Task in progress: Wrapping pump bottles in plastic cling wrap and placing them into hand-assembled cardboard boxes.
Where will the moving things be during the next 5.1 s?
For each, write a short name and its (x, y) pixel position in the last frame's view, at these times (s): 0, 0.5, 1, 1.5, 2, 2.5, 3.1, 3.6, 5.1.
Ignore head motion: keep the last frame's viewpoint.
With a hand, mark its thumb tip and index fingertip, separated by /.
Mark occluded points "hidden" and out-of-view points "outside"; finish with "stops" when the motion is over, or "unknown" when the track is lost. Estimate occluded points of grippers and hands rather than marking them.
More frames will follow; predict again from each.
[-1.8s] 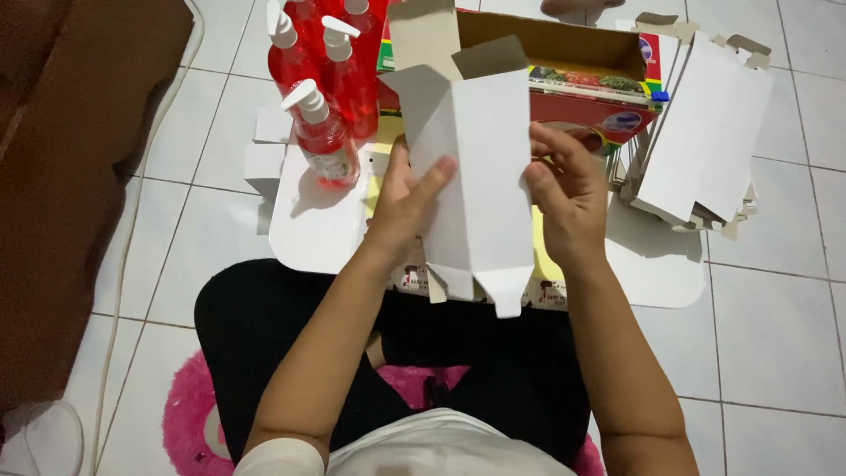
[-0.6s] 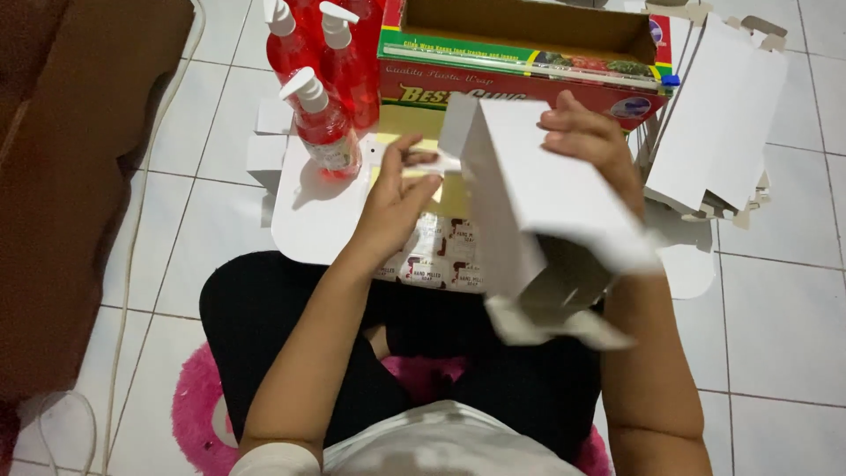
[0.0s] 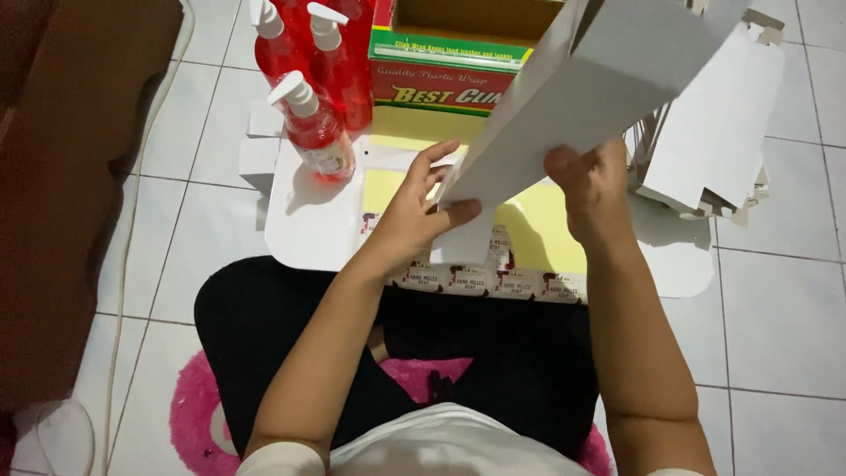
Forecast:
tall white cardboard box: (562, 112) (510, 117) (449, 100) (456, 128) (501, 157) (506, 154) (508, 160) (504, 165) (503, 166)
left hand: (481, 206)/(455, 142) (478, 226)/(453, 169) (471, 209)/(442, 167) (471, 224)/(434, 177) (468, 213)/(459, 128) (492, 190)/(459, 95) (502, 181)/(487, 92) (496, 187)/(483, 129) (503, 172)/(498, 104)
right hand: (547, 153)/(538, 132) (489, 195)/(520, 104) (482, 179)/(500, 109) (476, 222)/(495, 156) (498, 216)/(521, 158) (511, 180)/(542, 100) (546, 133)/(560, 84) (597, 43)/(552, 21) (526, 156)/(513, 122)

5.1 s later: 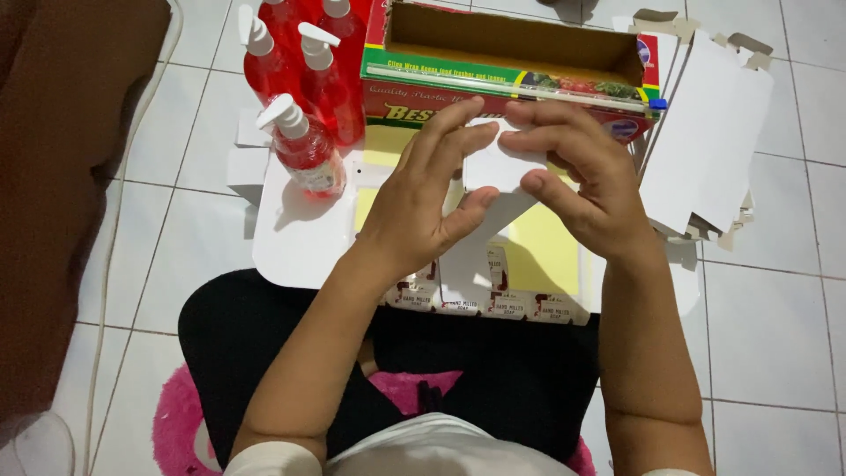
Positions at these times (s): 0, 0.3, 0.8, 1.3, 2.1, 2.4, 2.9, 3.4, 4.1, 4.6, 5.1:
tall white cardboard box: (497, 188) (500, 190) (507, 189) (507, 178) (501, 178) (499, 176) (454, 224) (490, 159) (501, 171) (500, 183) (509, 177)
left hand: (497, 194)/(493, 128) (493, 199)/(489, 153) (474, 208)/(491, 147) (493, 213)/(492, 140) (483, 219)/(489, 121) (464, 215)/(479, 122) (440, 160)/(444, 110) (417, 162)/(423, 179) (464, 229)/(452, 183) (408, 168)/(386, 56) (460, 162)/(481, 87)
right hand: (519, 179)/(507, 146) (532, 183)/(524, 151) (544, 178)/(526, 140) (508, 206)/(532, 138) (480, 211)/(536, 118) (482, 220)/(543, 120) (493, 195)/(542, 104) (498, 213)/(520, 155) (611, 164)/(590, 110) (542, 180)/(537, 94) (566, 194)/(551, 101)

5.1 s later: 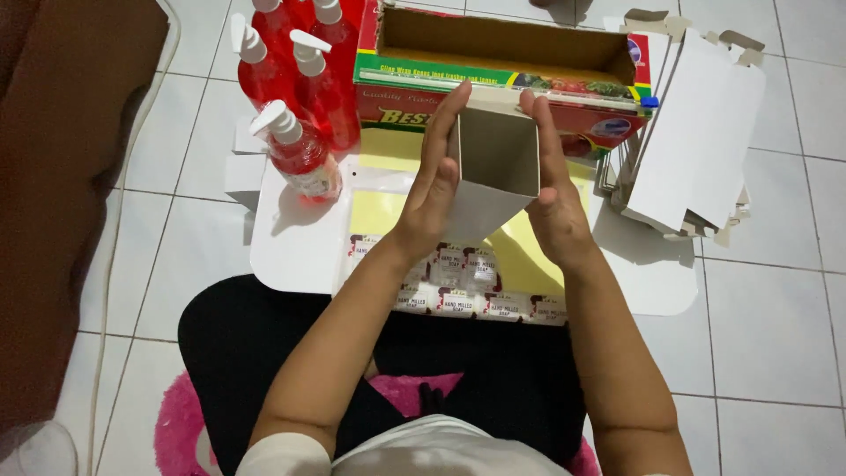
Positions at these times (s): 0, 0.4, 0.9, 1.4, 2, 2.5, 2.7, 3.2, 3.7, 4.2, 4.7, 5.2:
tall white cardboard box: (493, 178) (501, 170) (498, 167) (504, 162) (508, 137) (498, 153) (498, 153) (498, 153) (498, 153) (492, 158) stops
wrapped red pump bottle: (303, 157) (303, 157) (303, 157) (303, 157) (303, 157) (305, 160) (302, 157) (292, 141) (537, 59) (538, 91) (497, 123) (497, 130)
left hand: (447, 165)/(466, 92) (455, 160)/(484, 85) (473, 224)/(455, 154) (472, 221)/(452, 146) (450, 211)/(429, 125) (310, 180)/(235, 114) (332, 190)/(282, 126) (334, 185)/(260, 97) (480, 204)/(393, 88) (491, 206)/(464, 137) (490, 204)/(475, 152) (490, 205)/(477, 148)
right hand: (549, 193)/(534, 104) (528, 187)/(542, 102) (502, 226)/(520, 153) (495, 226)/(512, 159) (488, 208)/(537, 162) (338, 164)/(329, 119) (283, 163)/(279, 95) (288, 157)/(276, 77) (682, 45)/(673, 29) (568, 51)/outside (494, 138)/(513, 70) (509, 114)/(526, 64)

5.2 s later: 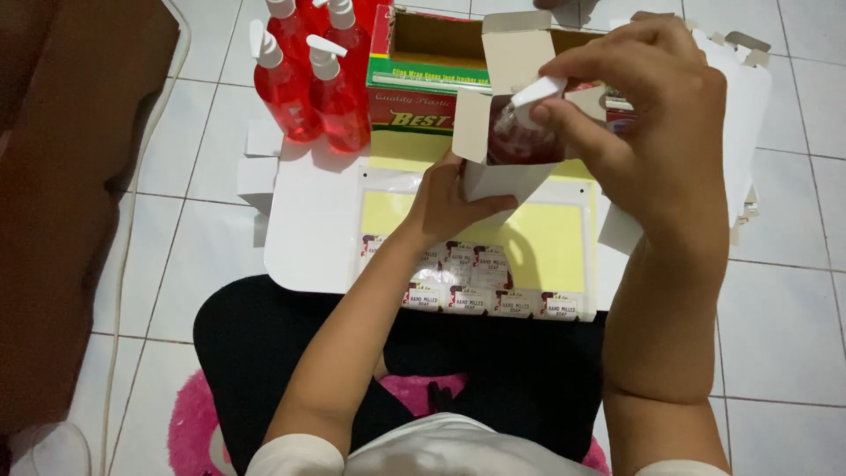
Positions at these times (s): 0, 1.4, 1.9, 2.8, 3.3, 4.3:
wrapped red pump bottle: (524, 132) (507, 148) (515, 165) hidden hidden hidden
left hand: (507, 206)/(493, 150) (509, 209)/(483, 160) (515, 200)/(448, 105) (521, 169)/(470, 94) (492, 140)/(507, 86) (502, 167)/(510, 163)
right hand: (534, 117)/(553, 68) (532, 140)/(537, 128) (609, 172)/(611, 129) (541, 158)/(574, 40) (567, 145)/(581, 115) (556, 173)/(549, 168)

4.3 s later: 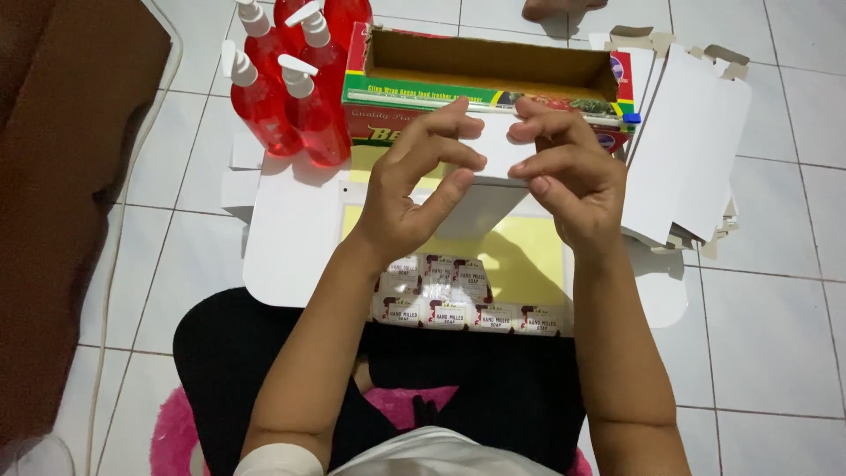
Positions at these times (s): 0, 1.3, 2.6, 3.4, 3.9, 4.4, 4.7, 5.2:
tall white cardboard box: (489, 178) (491, 169) (518, 164) (473, 163) (352, 157) (239, 140) (180, 128) (111, 115)
left hand: (470, 179)/(477, 175) (472, 215)/(477, 142) (462, 236)/(456, 165) (444, 236)/(428, 163) (370, 238)/(349, 158) (294, 216)/(262, 149) (254, 202)/(192, 143) (176, 150)/(119, 113)
right hand: (526, 184)/(519, 180) (492, 217)/(513, 142) (484, 241)/(478, 211) (454, 231)/(475, 136) (345, 198)/(329, 116) (225, 178)/(185, 97) (168, 165)/(112, 85) (109, 141)/(59, 70)

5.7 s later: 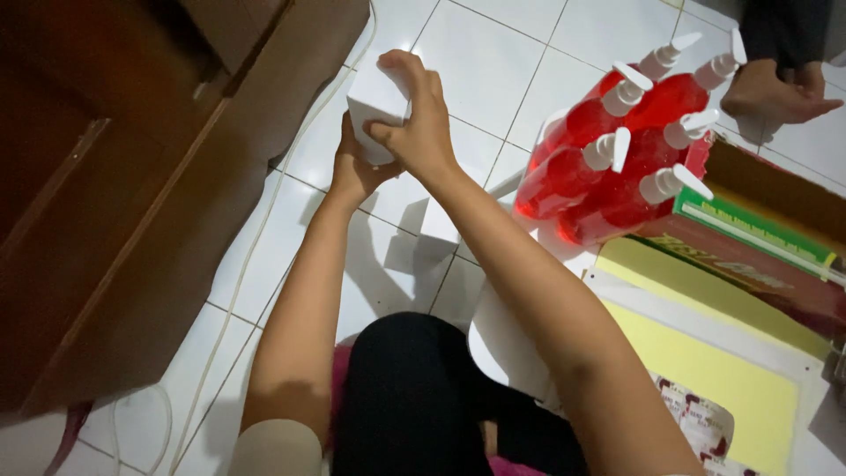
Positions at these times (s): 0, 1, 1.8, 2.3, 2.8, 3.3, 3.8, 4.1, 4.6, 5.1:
tall white cardboard box: (375, 112) (402, 166) (402, 170) (422, 157) stops
left hand: (402, 167)/(370, 106) (412, 210)/(399, 174) (415, 208)/(396, 168) (392, 177)/(404, 132) (426, 149)/(448, 125) (568, 234)/(586, 234) (688, 316)/(697, 320) (657, 302)/(656, 298) (653, 304)/(654, 283) (659, 302)/(650, 285)
right hand: (375, 130)/(384, 61) (406, 184)/(416, 143) (416, 191)/(416, 149) (417, 176)/(423, 155) (450, 155)/(449, 151) (576, 255)/(569, 253) (732, 337)/(730, 322) (704, 343)/(700, 331) (694, 341)/(691, 320) (705, 346)/(701, 321)

